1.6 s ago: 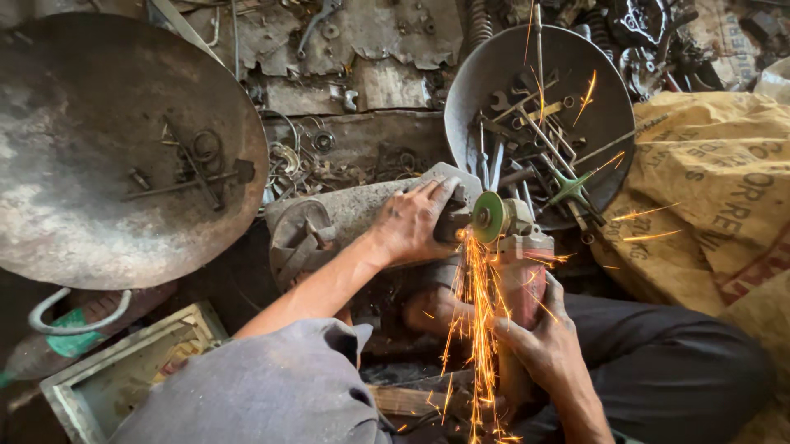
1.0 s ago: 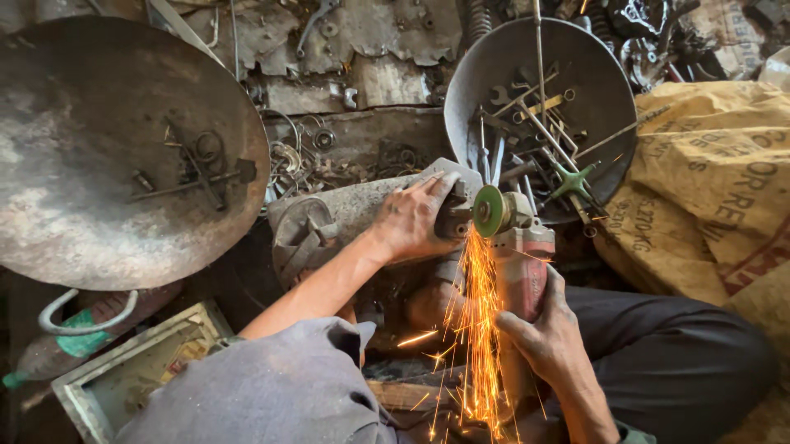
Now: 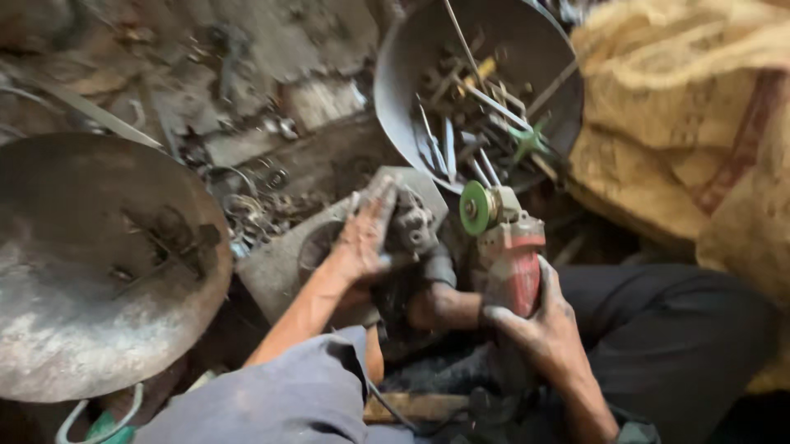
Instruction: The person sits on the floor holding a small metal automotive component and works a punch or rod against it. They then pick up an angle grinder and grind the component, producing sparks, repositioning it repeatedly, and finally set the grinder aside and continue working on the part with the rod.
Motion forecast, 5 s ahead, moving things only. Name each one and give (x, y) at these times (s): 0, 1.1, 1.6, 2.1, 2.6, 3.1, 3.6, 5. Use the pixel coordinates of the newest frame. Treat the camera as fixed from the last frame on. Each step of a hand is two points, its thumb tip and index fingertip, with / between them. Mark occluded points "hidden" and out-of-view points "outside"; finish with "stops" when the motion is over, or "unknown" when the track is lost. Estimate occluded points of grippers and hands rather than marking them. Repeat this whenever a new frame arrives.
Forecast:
red and grey angle grinder with green disc: (512, 276) (513, 281) (509, 279) (510, 280) (502, 259) (508, 254) stops
small metal carburetor-like component: (411, 223) (419, 225) (415, 208) (412, 211) (418, 208) stops
left hand: (406, 260)/(393, 184) (411, 251)/(410, 182) (428, 245)/(379, 171) (422, 247)/(383, 169) (430, 239)/(387, 170) (436, 236)/(393, 172) stops
right hand: (492, 310)/(534, 256) (491, 318)/(532, 265) (489, 316)/(530, 263) (489, 315)/(529, 262) (485, 299)/(522, 240) (491, 297)/(527, 235) (487, 295)/(521, 233) (486, 291)/(523, 228)

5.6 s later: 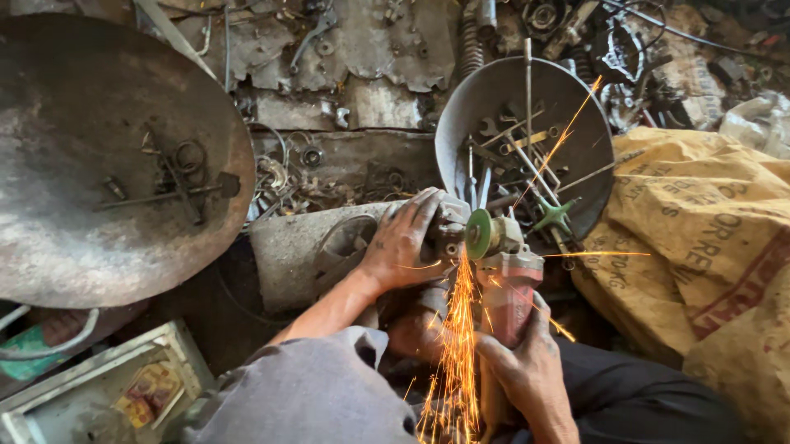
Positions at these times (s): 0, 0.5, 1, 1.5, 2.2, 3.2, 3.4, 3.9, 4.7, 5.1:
red and grey angle grinder with green disc: (507, 303) (511, 302) (513, 300) (514, 299) (513, 298) (518, 300) (516, 310) (531, 324) (499, 293) (501, 291)
right hand: (485, 338)/(532, 293) (487, 336)/(533, 294) (489, 332)/(537, 292) (490, 335)/(538, 291) (490, 333)/(540, 288) (494, 336)/(536, 290) (493, 338)/(532, 294) (503, 351)/(545, 312) (477, 328)/(515, 280) (477, 324)/(514, 279)

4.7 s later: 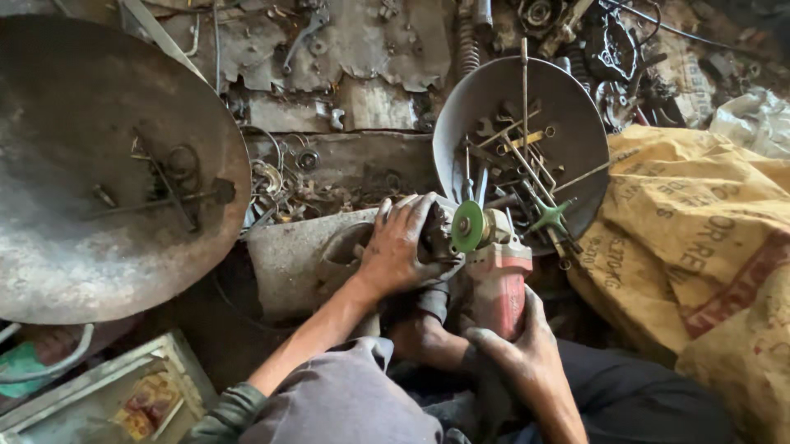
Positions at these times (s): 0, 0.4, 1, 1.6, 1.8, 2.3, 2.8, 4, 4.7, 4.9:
right hand: (477, 332)/(513, 283) (478, 328)/(512, 281) (480, 327)/(512, 282) (483, 325)/(513, 280) (483, 325)/(512, 280) (485, 326)/(512, 283) (485, 325)/(514, 279) (482, 326)/(524, 277) (488, 327)/(529, 279) (486, 329)/(523, 277)

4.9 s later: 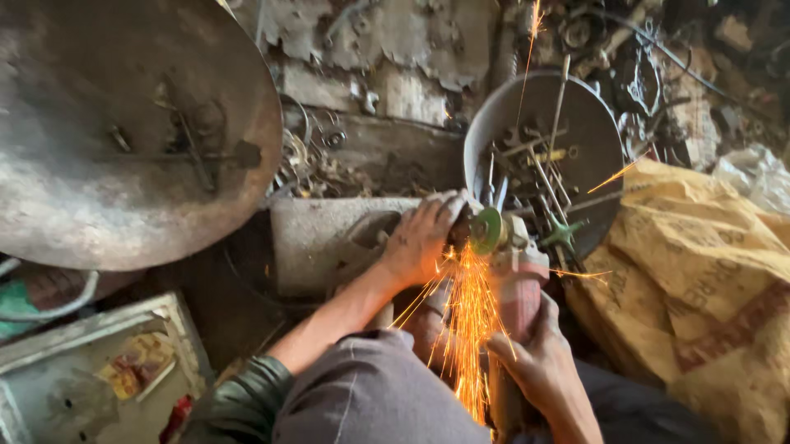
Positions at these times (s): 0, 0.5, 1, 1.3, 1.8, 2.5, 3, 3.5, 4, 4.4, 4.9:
red and grey angle grinder with green disc: (516, 300) (511, 302) (513, 301) (514, 297) (513, 294) (509, 298) (528, 317) (515, 330) (506, 331) stops
left hand: (466, 264)/(461, 191) (463, 265)/(453, 196) (468, 267)/(457, 190) (468, 265)/(456, 190) (462, 266)/(455, 191) (455, 265)/(454, 189) (460, 268)/(450, 187) (458, 266)/(454, 187) (450, 267)/(442, 179) (450, 267)/(452, 182) (448, 270)/(467, 196)
right hand: (493, 334)/(533, 288) (488, 337)/(539, 294) (485, 335)/(539, 293) (493, 333)/(539, 290) (485, 325)/(538, 288) (485, 333)/(526, 293) (504, 346)/(538, 312) (491, 358)/(523, 325) (483, 357)/(514, 325) stops

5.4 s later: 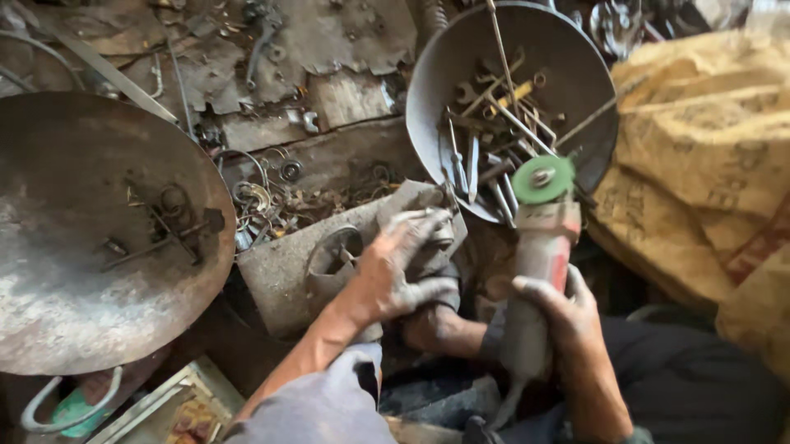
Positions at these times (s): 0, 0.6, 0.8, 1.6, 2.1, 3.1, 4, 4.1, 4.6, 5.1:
red and grey angle grinder with green disc: (541, 261) (484, 173) (463, 174) (236, 207) (75, 250) (101, 244) (109, 241) stops
screwdriver with dark handle: (456, 154) (456, 154) (456, 154) (456, 154) (456, 154) (456, 154) (469, 178) (491, 210) (499, 291) (478, 303)
left hand: (450, 287)/(441, 212) (436, 302)/(445, 231) (438, 300)/(435, 224) (283, 263)/(269, 244) (119, 268)/(89, 267) (154, 228)/(71, 246) (138, 239)/(74, 230) (183, 228)/(150, 205) (455, 189)/(447, 184) (442, 186)/(441, 180)
right hand: (524, 282)/(534, 265) (482, 191)/(467, 183) (460, 192)/(451, 177) (375, 258)/(369, 210) (590, 274)/(588, 258) (491, 229)/(500, 221) (467, 196)/(486, 195) (495, 222)/(508, 216) (495, 314)/(492, 299) (475, 318)/(466, 305)

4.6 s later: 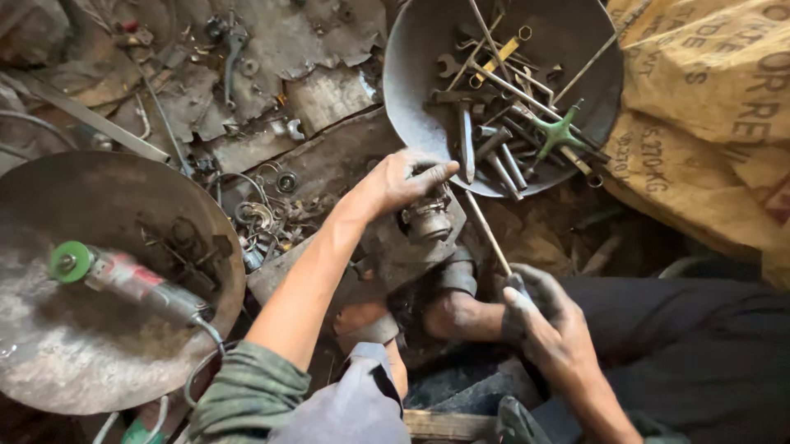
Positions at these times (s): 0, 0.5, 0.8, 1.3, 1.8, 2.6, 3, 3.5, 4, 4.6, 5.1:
small metal carburetor-like component: (426, 212) (423, 212) (426, 216) (424, 218) (424, 220) (424, 220) (426, 220) (425, 220) (425, 219) (419, 218) (418, 232)
screwdriver with dark handle: (509, 273) (489, 288) (491, 290) (487, 290) (477, 303) (482, 296) (484, 296) (484, 296) (483, 283) (470, 266) (481, 299)
left hand: (450, 171)/(443, 166) (435, 171)/(435, 164) (432, 183)/(439, 165) (428, 195)/(430, 182) (430, 197)/(435, 181) (432, 201)/(436, 182) (433, 200)/(438, 182) (429, 200)/(435, 187) (429, 197)/(435, 184) (425, 194)/(432, 182) (409, 205)/(410, 188)
right hand: (511, 294)/(507, 279) (491, 302)/(481, 288) (489, 303)/(480, 290) (489, 301)/(476, 288) (483, 314)/(468, 296) (494, 309)/(479, 296) (497, 308)/(480, 295) (491, 308)/(479, 292) (488, 303)/(490, 276) (482, 299)/(475, 271) (490, 307)/(467, 291)

